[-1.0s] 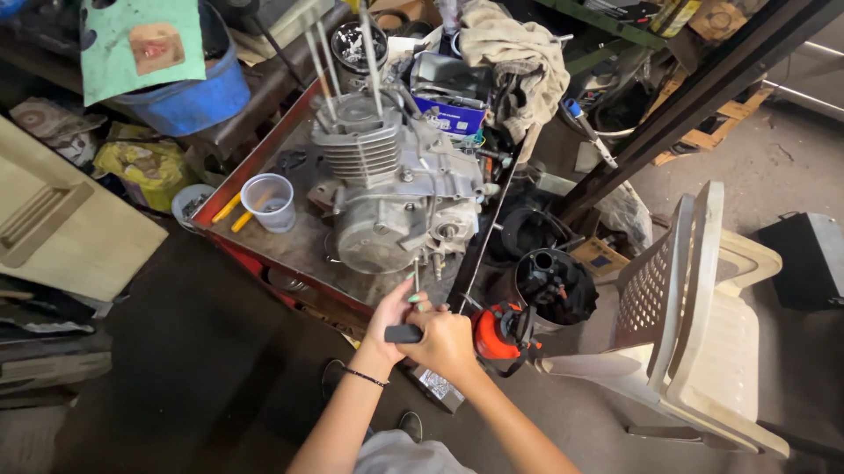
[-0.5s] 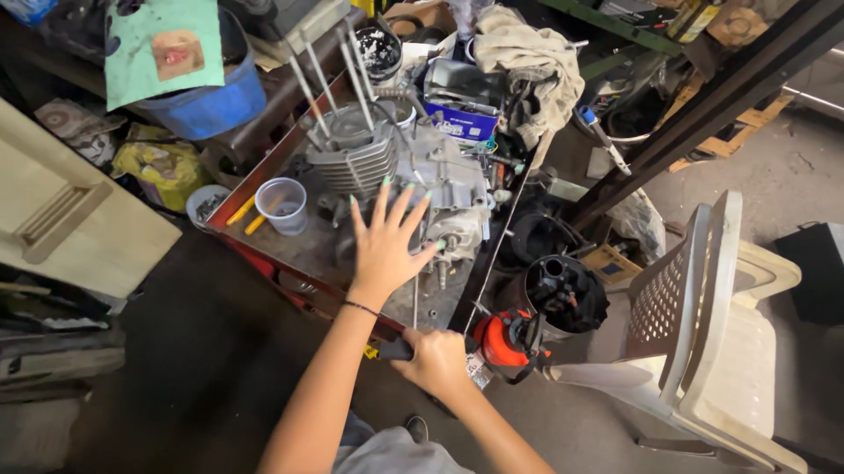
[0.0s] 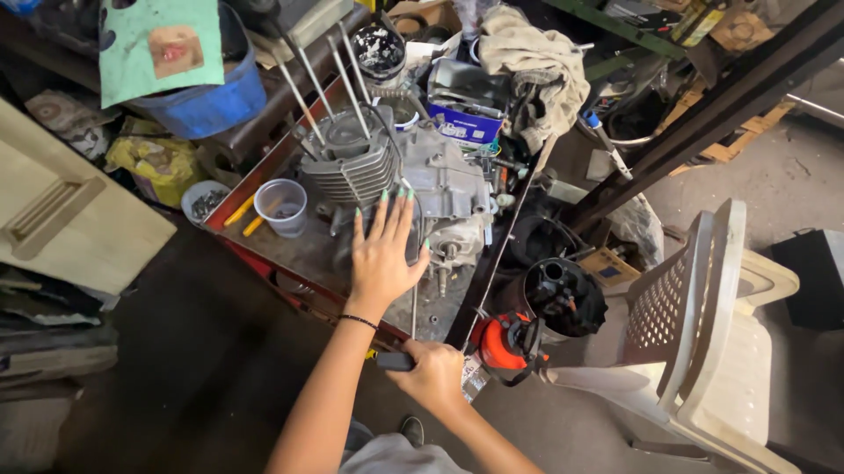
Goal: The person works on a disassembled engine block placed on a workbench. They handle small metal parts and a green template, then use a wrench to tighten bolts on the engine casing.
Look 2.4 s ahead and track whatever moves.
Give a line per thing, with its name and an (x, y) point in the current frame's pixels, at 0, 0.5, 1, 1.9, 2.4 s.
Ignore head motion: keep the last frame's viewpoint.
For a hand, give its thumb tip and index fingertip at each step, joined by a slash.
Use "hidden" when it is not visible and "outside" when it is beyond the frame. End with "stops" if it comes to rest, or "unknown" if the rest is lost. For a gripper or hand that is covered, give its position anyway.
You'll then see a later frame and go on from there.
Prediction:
T-handle socket wrench with black grip: (413, 340) (398, 366) (397, 457) outside outside
left hand: (424, 246)/(411, 199) (430, 249)/(410, 201) (397, 256)/(388, 224) (423, 356)/(429, 391) outside/(390, 459)
right hand: (393, 369)/(402, 354) (382, 411)/(402, 394) outside outside outside/(396, 452)

